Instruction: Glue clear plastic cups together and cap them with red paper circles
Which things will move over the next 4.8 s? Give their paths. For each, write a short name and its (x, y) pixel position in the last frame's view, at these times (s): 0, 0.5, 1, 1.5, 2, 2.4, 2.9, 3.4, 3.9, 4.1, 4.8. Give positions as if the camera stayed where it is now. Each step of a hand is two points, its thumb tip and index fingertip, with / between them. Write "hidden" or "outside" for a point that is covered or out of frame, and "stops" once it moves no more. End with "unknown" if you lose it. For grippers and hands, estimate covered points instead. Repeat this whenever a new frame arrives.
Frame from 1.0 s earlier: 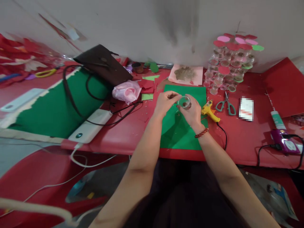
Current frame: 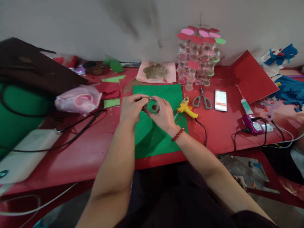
left hand: (148, 101)/(149, 99) (148, 100)/(150, 100) (149, 99)/(150, 100) (147, 100)/(149, 102) (151, 100)/(150, 101) (146, 101)/(148, 102) (149, 102)/(149, 101) (145, 100)/(145, 102) (142, 98)/(141, 97) (142, 99)/(142, 96) (148, 100)/(149, 102)

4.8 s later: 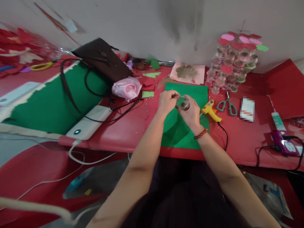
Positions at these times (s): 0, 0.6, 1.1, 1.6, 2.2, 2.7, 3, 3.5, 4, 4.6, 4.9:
left hand: (179, 97)/(179, 99) (180, 98)/(179, 100) (174, 99)/(178, 102) (173, 98)/(175, 100) (175, 97)/(176, 100) (173, 90)/(171, 96) (180, 94)/(177, 100) (175, 96)/(176, 100) (171, 94)/(172, 96) (176, 99)/(177, 102) (176, 98)/(177, 102)

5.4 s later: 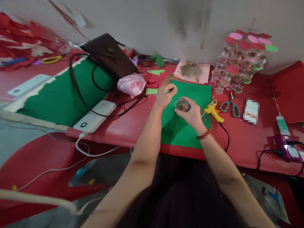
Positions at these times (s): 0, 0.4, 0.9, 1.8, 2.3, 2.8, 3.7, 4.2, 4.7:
clear plastic cup: (183, 105) (185, 103) (186, 104) (188, 103) (188, 103) (187, 104) (192, 100) (190, 98) (184, 92)
left hand: (177, 90)/(174, 95) (180, 95)/(181, 96) (179, 100)/(181, 101) (178, 90)/(175, 96) (182, 97)/(183, 99) (180, 99)/(182, 100) (180, 91)/(179, 94) (193, 105)/(195, 96) (188, 95)/(187, 87)
right hand: (174, 110)/(178, 99) (177, 108)/(182, 97) (178, 109)/(181, 97) (180, 106)/(186, 96) (179, 106)/(185, 96) (179, 108)/(184, 97) (189, 96)/(195, 92) (196, 93)/(196, 87) (214, 93)/(199, 99)

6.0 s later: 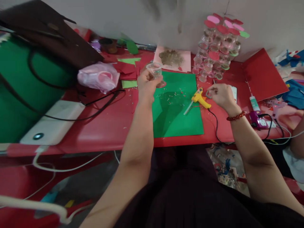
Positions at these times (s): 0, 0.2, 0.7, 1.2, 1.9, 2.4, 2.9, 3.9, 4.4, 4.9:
clear plastic cup: (155, 73) (157, 74) (158, 74) (172, 80) (168, 77) (167, 80) (170, 80) (174, 82) (171, 82) (173, 82)
yellow hot glue gun: (199, 98) (199, 98) (199, 98) (199, 98) (199, 98) (199, 98) (199, 98) (199, 97) (209, 80) (208, 76)
left hand: (165, 73)/(160, 70) (166, 75)/(160, 70) (167, 75)/(162, 71) (178, 82)/(174, 76) (175, 81)/(169, 77) (172, 86)/(169, 77) (180, 84)/(172, 79) (179, 86)/(175, 79) (176, 86)/(171, 80) (178, 88)/(175, 82)
right hand: (206, 93)/(204, 92) (200, 106)/(199, 104) (222, 129)/(221, 132) (237, 148)/(234, 150) (223, 160)/(229, 170) unknown

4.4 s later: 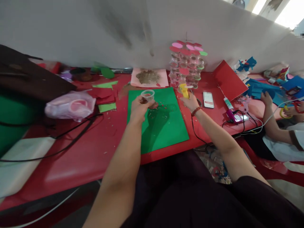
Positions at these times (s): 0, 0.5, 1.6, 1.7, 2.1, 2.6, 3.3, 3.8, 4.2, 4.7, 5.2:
clear plastic cup: (149, 98) (151, 97) (148, 95) (152, 98) (151, 99) (154, 101) (156, 100) stops
yellow hot glue gun: (184, 91) (180, 87) (178, 87) (179, 84) (174, 93) (171, 96) stops
left hand: (155, 101)/(149, 96) (157, 102)/(153, 97) (156, 100)/(152, 98) (157, 101)/(153, 98) (154, 104)/(151, 98) (155, 105)/(153, 100) (157, 106)/(155, 100) stops
right hand: (179, 97)/(181, 94) (176, 94)/(175, 94) (173, 91)/(173, 95) (173, 89)/(173, 94) (170, 97)/(170, 101) (168, 101)/(169, 107) (167, 101)/(170, 108) stops

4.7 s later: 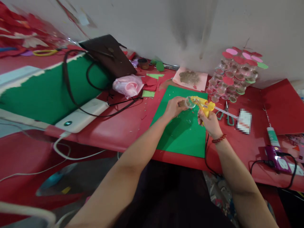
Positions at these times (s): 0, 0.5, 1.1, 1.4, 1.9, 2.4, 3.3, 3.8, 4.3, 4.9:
clear plastic cup: (189, 103) (188, 103) (188, 102) (188, 103) (187, 102) (187, 101) (186, 100) (185, 99) (185, 98) (183, 97)
left hand: (187, 109)/(187, 103) (187, 109)/(187, 102) (187, 109)/(187, 102) (186, 108)/(187, 102) (186, 108)/(186, 101) (186, 107)/(186, 101) (185, 106)/(185, 99) (185, 105)/(184, 99) (184, 104)/(183, 98) (182, 103)/(182, 97)

